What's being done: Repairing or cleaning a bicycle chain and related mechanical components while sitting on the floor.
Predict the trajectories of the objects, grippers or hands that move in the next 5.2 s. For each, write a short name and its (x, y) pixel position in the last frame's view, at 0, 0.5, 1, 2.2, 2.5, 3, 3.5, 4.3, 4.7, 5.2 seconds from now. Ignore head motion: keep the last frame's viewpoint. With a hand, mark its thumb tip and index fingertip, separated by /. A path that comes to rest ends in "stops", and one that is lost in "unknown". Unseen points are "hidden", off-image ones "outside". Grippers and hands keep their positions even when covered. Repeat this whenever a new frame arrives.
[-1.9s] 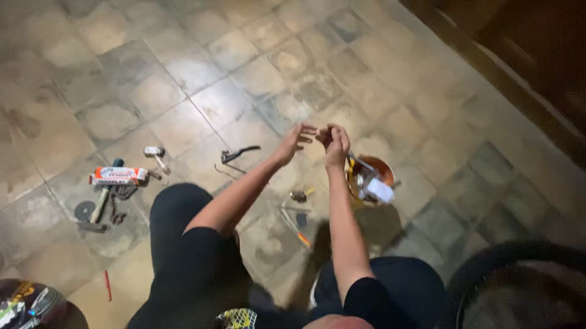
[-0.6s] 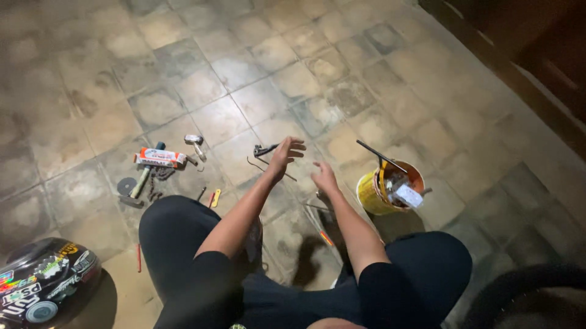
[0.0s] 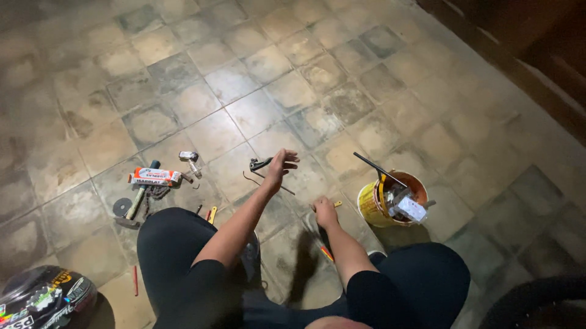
short thin metal rod: hidden hidden (302, 187) (332, 187) (335, 188) hidden hidden hidden hidden hidden
small flat yellow piece: (337, 204) (337, 204) (337, 204) (337, 204) (337, 204) (337, 204) (337, 204) (337, 204) (330, 198) (327, 185)
left hand: (282, 147)/(295, 152) (299, 157)/(309, 163) (311, 156)/(313, 161) (341, 161)/(345, 163) (341, 164)/(347, 165) (355, 165)/(356, 163) (354, 166)/(357, 166) (304, 150)/(317, 154) (312, 147)/(324, 152) (326, 146)/(339, 153)
right hand: (306, 213)/(313, 190) (312, 220)/(320, 210) (300, 167)/(303, 157) (441, 196)/(429, 182) (439, 201)/(432, 189) (348, 185)/(344, 190) (411, 189)/(398, 181) (335, 205)/(336, 191) (332, 203)/(333, 197) (334, 187)/(333, 190)

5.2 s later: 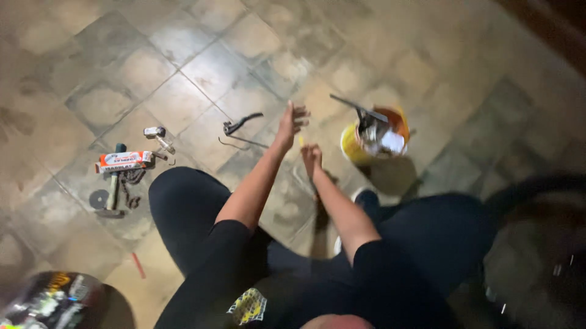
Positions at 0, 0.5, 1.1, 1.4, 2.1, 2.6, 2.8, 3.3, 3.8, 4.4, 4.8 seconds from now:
small flat yellow piece: (301, 141) (372, 128) hidden hidden hidden hidden hidden hidden hidden hidden hidden
black brake lever: (239, 122) (239, 122) (239, 122) (239, 122) (239, 122) (239, 122) (233, 129) (235, 151) (224, 155) (188, 126) (270, 119)
long thin metal rod: (248, 141) (248, 141) (248, 141) (248, 141) (248, 141) (248, 141) (248, 141) (242, 168) (236, 195) (188, 154) (239, 141)
left hand: (290, 100)/(306, 105) (317, 115)/(332, 117) (262, 122)/(281, 123) (216, 121)/(240, 117) (151, 164)/(176, 153) (171, 145)/(192, 142) (167, 148)/(187, 144) (158, 157)/(176, 153) (169, 154)/(171, 156) (126, 144)/(137, 134) (192, 116)/(207, 109)
right hand: (309, 141)/(308, 145) (373, 129)/(369, 131) (313, 124)/(318, 116) (268, 132)/(270, 125) (240, 153)/(241, 150) (233, 151)/(236, 121) (234, 155)/(225, 121) (235, 159)/(237, 152) (212, 162)/(217, 164) (188, 113)/(177, 133) (274, 115)/(268, 120)

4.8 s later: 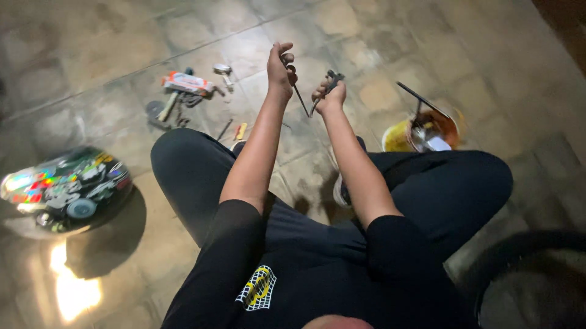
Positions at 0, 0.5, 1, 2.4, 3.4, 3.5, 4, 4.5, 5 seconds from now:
yellow tool bucket: (423, 133) (423, 133) (423, 133) (428, 132) (261, 77) (257, 80) stops
black brake lever: (329, 85) (408, 128) hidden hidden hidden hidden hidden hidden hidden
long thin metal rod: (298, 91) (365, 103) (389, 115) hidden hidden hidden hidden hidden hidden
left hand: (276, 43)/(290, 43) (388, 77)/(392, 77) (403, 104)/(408, 102) (385, 80)/(385, 81) (181, 71)/(198, 63) (176, 77)/(192, 71) (178, 77)/(193, 72) (158, 99)/(172, 94) (118, 139)/(133, 129)
right hand: (338, 78)/(331, 80) (420, 126)/(411, 128) (435, 130)/(445, 135) (439, 101)/(439, 105) (263, 46)/(264, 44) (251, 51)/(253, 47) (236, 56)/(245, 36) (189, 86)/(185, 76) (173, 122)/(167, 116)

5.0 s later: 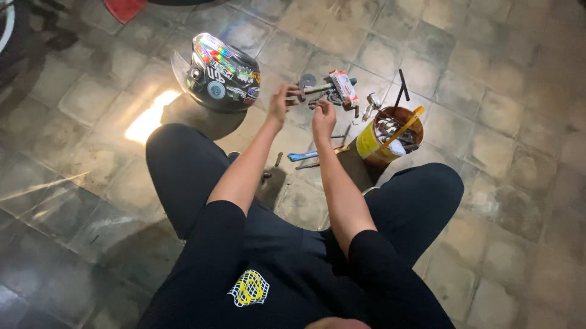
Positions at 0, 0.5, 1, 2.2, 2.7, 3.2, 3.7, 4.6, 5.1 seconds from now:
blue hand tool: (303, 156) (303, 156) (289, 159) (372, 117) (395, 126) stops
dark metal chisel: (308, 165) (308, 165) (308, 165) (308, 165) (308, 165) (308, 165) (310, 158) (272, 64) (293, 64)
left hand: (284, 81)/(297, 85) (230, 87)/(248, 90) (223, 98)/(240, 102) (313, 94)/(316, 95) (316, 93)/(319, 95) (279, 96)/(284, 98) (291, 99)/(296, 102) (263, 48)/(268, 59) (305, 47)/(305, 52)
right hand: (319, 105)/(320, 98) (288, 149)/(288, 134) (292, 163)/(290, 152) (384, 115)/(377, 111) (360, 112)/(357, 114) (313, 155)/(316, 149) (315, 167)/(317, 155) (313, 67)/(309, 64) (313, 63)/(301, 59)

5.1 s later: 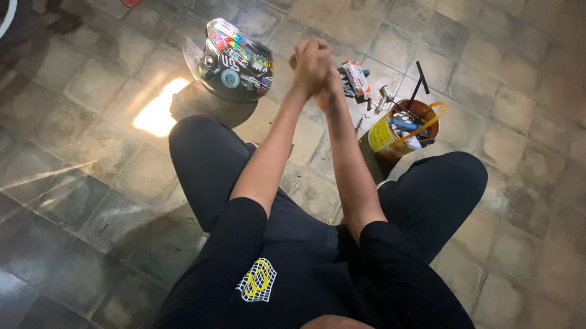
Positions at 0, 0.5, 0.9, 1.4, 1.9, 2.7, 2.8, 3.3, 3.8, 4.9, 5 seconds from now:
dark metal chisel: (307, 62) (332, 62) (334, 103) (402, 114) hidden hidden hidden hidden hidden hidden hidden
clear plastic bag: hidden hidden hidden hidden hidden (261, 158) (259, 153) (288, 81) (312, 47) (418, 125) (418, 125)
left hand: (317, 42)/(318, 47) (291, 43)/(317, 36) (321, 71)/(330, 75) (338, 80)/(344, 82) (287, 74)/(296, 72) (214, 93)/(224, 89) (217, 91)/(227, 87) (253, 74)/(250, 70) (304, 49)/(304, 42) (363, 68)/(366, 69) (352, 68)/(356, 68)
right hand: (325, 58)/(312, 54) (364, 51)/(343, 33) (355, 85)/(341, 85) (400, 120)/(399, 113) (346, 101)/(344, 101) (268, 168)/(258, 160) (267, 158)/(258, 147) (292, 92)/(294, 83) (328, 56)/(328, 53) (400, 118)/(399, 118) (387, 121)/(385, 119)

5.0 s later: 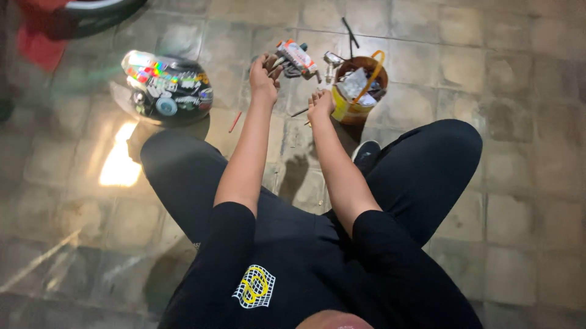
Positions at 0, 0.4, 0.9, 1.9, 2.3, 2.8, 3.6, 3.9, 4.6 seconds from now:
short dark metal bar: (254, 154) (254, 154) (253, 148) (257, 76) (285, 63) (343, 83) hidden hidden hidden
left hand: (262, 54)/(267, 52) (194, 81)/(196, 77) (188, 88)/(193, 83) (222, 61)/(229, 56) (238, 54)/(246, 48) (280, 52)/(288, 50) (271, 55)/(276, 52) (229, 70)/(234, 67) (190, 77)/(197, 74)
right hand: (328, 90)/(325, 89) (279, 103)/(280, 102) (254, 161)/(244, 151) (267, 63)/(262, 61) (301, 47)/(287, 41) (354, 76)/(348, 76) (340, 60)/(335, 53) (292, 70)/(289, 65) (242, 125)/(234, 112)

